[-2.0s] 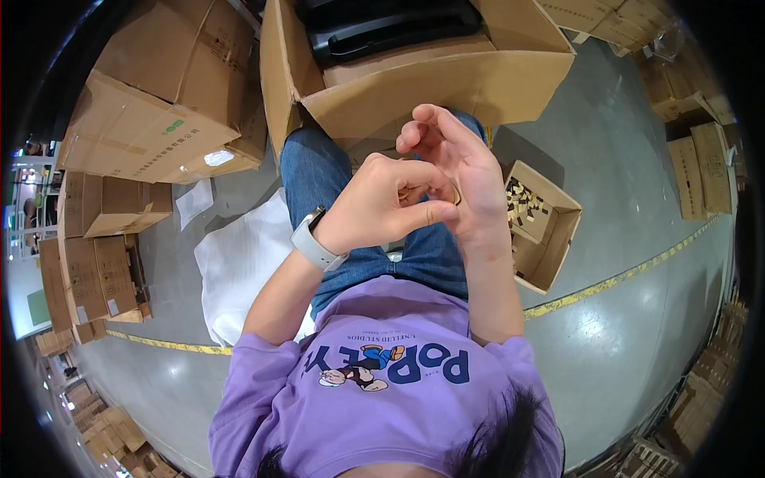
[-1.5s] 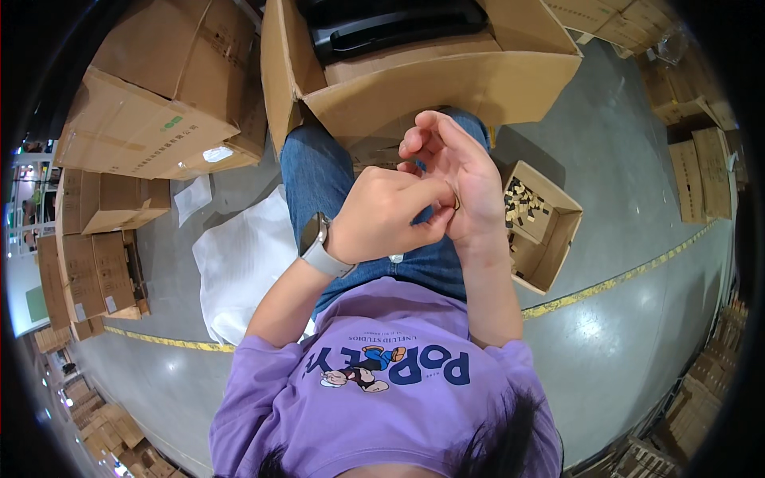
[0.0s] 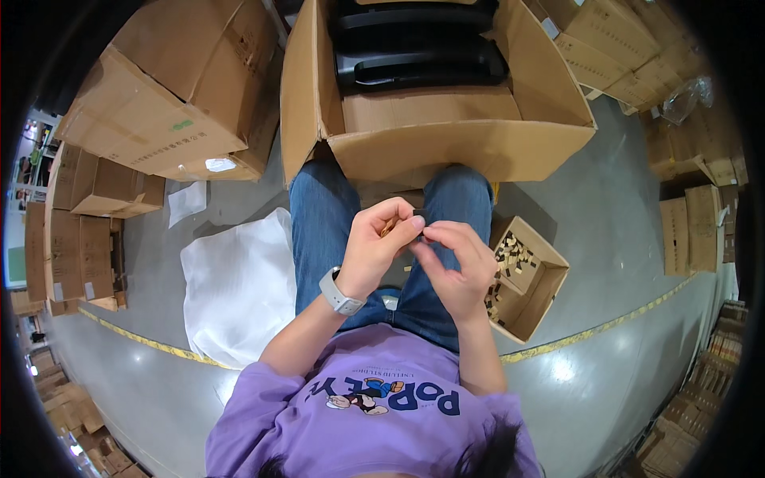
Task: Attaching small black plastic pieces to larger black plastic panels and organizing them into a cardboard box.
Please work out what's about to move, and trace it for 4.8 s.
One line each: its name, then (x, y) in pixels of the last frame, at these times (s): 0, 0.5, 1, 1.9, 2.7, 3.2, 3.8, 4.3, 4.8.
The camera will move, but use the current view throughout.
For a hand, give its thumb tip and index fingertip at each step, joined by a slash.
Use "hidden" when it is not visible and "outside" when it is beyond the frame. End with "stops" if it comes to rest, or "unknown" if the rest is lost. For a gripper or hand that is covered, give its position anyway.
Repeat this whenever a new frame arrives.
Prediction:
black plastic panel: (412, 22) (412, 22) (433, 20) (409, 98) (375, 233) (382, 214) stops
small black adhesive pad: (422, 234) (453, 216) (503, 219) (499, 235) (463, 229) (444, 226) (434, 231) stops
left hand: (420, 218)/(412, 229) (430, 175)/(425, 192) (402, 26)/(392, 11) (401, 160)/(391, 154) (398, 265)/(390, 258) (395, 273)/(376, 263) (397, 274)/(379, 260) unknown
right hand: (421, 241)/(432, 232) (459, 214)/(459, 219) (490, 208)/(494, 208) (503, 234)/(507, 234) (471, 232)/(471, 230) (451, 222)/(450, 224) (440, 225)/(440, 231) stops

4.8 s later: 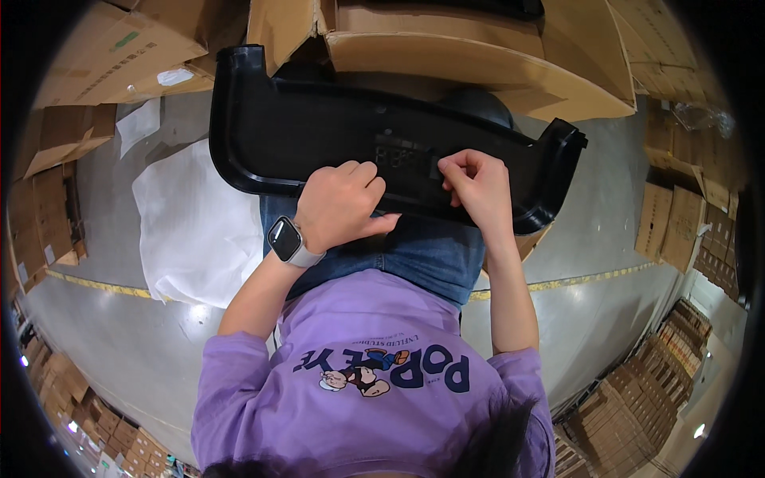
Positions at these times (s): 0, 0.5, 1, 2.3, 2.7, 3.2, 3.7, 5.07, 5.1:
black plastic panel: (392, 149) (390, 144) (392, 151) (410, 144) (406, 150) (426, 164) (425, 1) outside outside
small black adhesive pad: (435, 166) (441, 164) (441, 169) (440, 163) (439, 166) (477, 192) (474, 36) (454, 15) (454, 15)
left hand: (388, 212)/(366, 198) (395, 212)/(372, 194) (394, 217)/(371, 200) (404, 211)/(370, 189) (437, 227)/(413, 234) (438, 225)/(420, 240) (416, 180)/(420, 202) (411, 188)/(411, 202) (413, 190)/(412, 206)
right hand: (445, 162)/(443, 167) (446, 158)/(451, 163) (445, 158)/(464, 170) (417, 216)/(430, 200) (431, 211)/(433, 203) (469, 252)/(481, 248) (460, 76)/(473, 52) (369, 104)/(361, 85) (371, 105)/(364, 86)

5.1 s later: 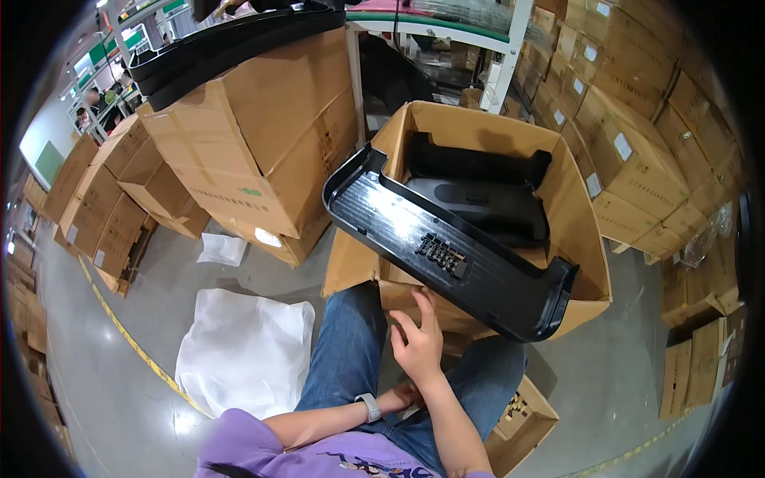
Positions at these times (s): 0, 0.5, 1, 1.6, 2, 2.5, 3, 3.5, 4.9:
black plastic panel: (442, 249) (442, 249) (442, 257) (370, 177) (221, 5) (231, 25) (238, 35) (264, 269) (264, 269)
small black adhesive pad: (460, 270) (460, 270) (465, 276) (417, 200) hidden hidden hidden hidden hidden
left hand: (422, 394)/(419, 406) (424, 394)/(421, 406) (397, 319)/(389, 294) (311, 252)/(304, 248) (199, 24)/(192, 22) (212, 21)/(206, 16) (266, 15)/(247, 22) (450, 209)/(438, 208) (478, 191)/(465, 184)
right hand: (398, 328)/(396, 316) (408, 324)/(401, 314) (460, 309)/(463, 294) (461, 318)/(459, 311) (448, 315)/(447, 306) (446, 310)/(445, 312) (448, 307)/(447, 309) (448, 316)/(451, 311) (502, 312)/(502, 307)

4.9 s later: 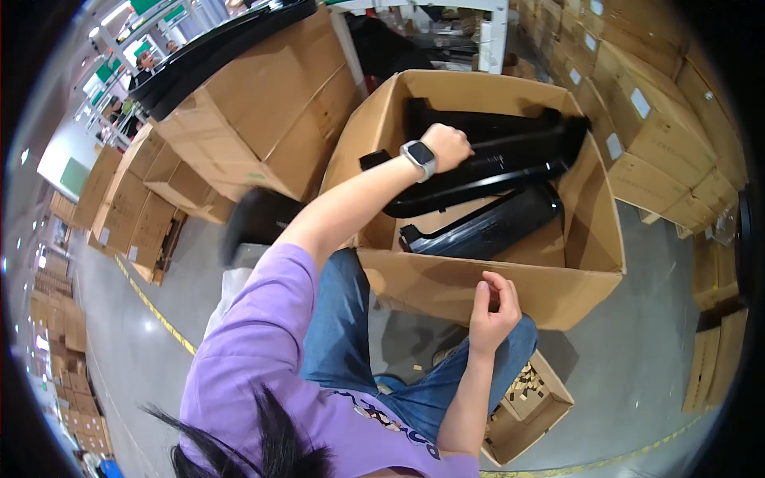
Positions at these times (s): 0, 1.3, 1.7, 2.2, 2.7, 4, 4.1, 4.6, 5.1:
black plastic panel: (261, 221) (261, 221) (261, 221) (261, 221) (261, 221) (186, 273) (169, 274) (190, 242) (385, 115)
black plastic panel: (484, 161) (487, 143) (430, 291) (402, 366) (420, 359) stops
left hand: (471, 155)/(458, 149) (474, 119)/(455, 109) (356, 282)/(325, 256) (269, 239)/(271, 245) (311, 279)/(315, 288) (264, 322)/(266, 324) (253, 327)/(255, 328) (244, 313)/(246, 314) (354, 226)/(352, 234)
right hand: (487, 281)/(487, 276) (464, 269)/(465, 263) (407, 458)/(413, 453) (367, 383)/(361, 356) (371, 246)/(354, 206) (358, 245)/(355, 221) (346, 252)/(345, 228) (305, 385)/(321, 328) (393, 282)/(406, 259)

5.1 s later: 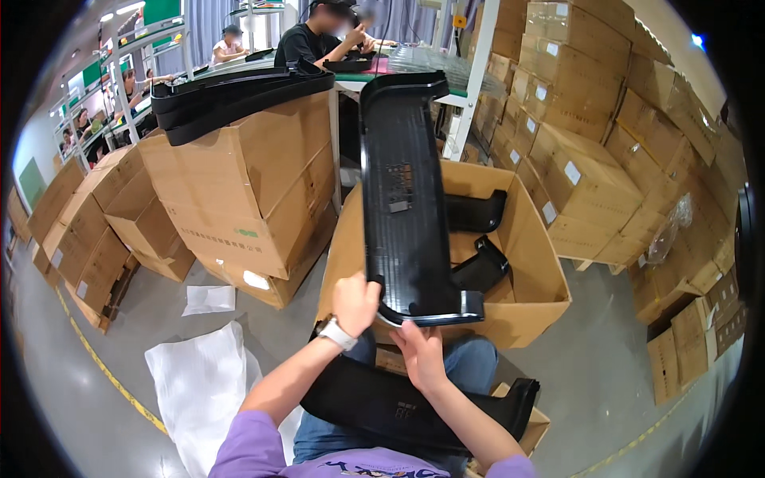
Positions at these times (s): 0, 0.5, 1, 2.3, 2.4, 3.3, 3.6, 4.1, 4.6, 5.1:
black plastic panel: (404, 191) (426, 90) (417, 63) hidden hidden hidden hidden hidden hidden (431, 72)
black plastic panel: (404, 406) (404, 406) (404, 406) (394, 400) (391, 402) (387, 407) (391, 410) (399, 408) (413, 406) (401, 410)
small black adhesive pad: hidden hidden hidden hidden hidden hidden hidden (472, 448) (538, 425) (437, 378)
left hand: (374, 280)/(367, 288) (377, 281)/(374, 287) (301, 317)/(305, 323) (376, 339)/(373, 337) (376, 338)/(373, 336) (395, 370)/(384, 361) (390, 370)/(379, 359) (389, 366)/(379, 358) (409, 363)/(403, 360) (437, 382)/(433, 381)
right hand: (414, 322)/(417, 306) (465, 152)/(460, 149) (437, 67)/(429, 77) (576, 421)/(578, 416) (566, 430)/(567, 426) (448, 452)/(452, 449) (441, 450)/(439, 450) (483, 446)/(483, 444) (542, 429)/(544, 423) (441, 381)/(444, 375)

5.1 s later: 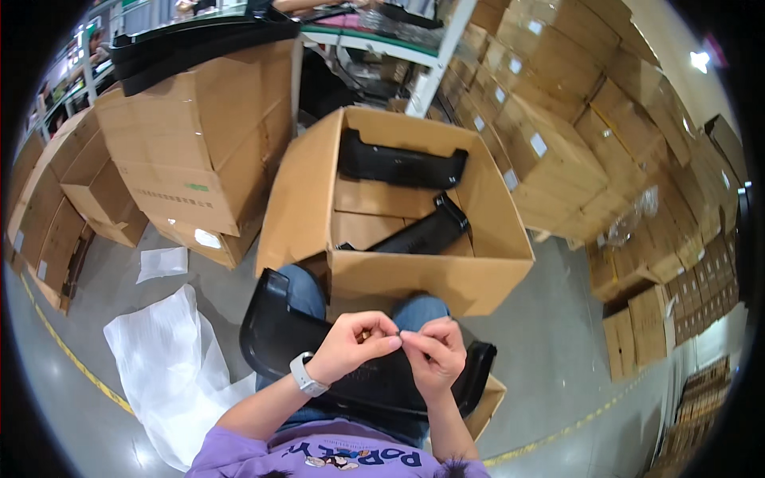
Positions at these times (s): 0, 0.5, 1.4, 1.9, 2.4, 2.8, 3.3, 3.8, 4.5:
small black adhesive pad: (399, 336) (376, 325) (377, 320) (374, 332) (396, 376) (393, 378) stops
left hand: (400, 341)/(395, 340) (375, 329)/(371, 330) (372, 322)/(371, 325) (367, 336)/(365, 335) (318, 328)/(317, 330) (312, 324)/(306, 333) (312, 322)/(303, 333) (315, 310)/(302, 332) (348, 404)/(335, 387)
right hand: (403, 340)/(408, 333) (381, 331)/(383, 323) (377, 330)/(379, 320) (377, 341)/(377, 331) (401, 385)/(404, 381) unknown

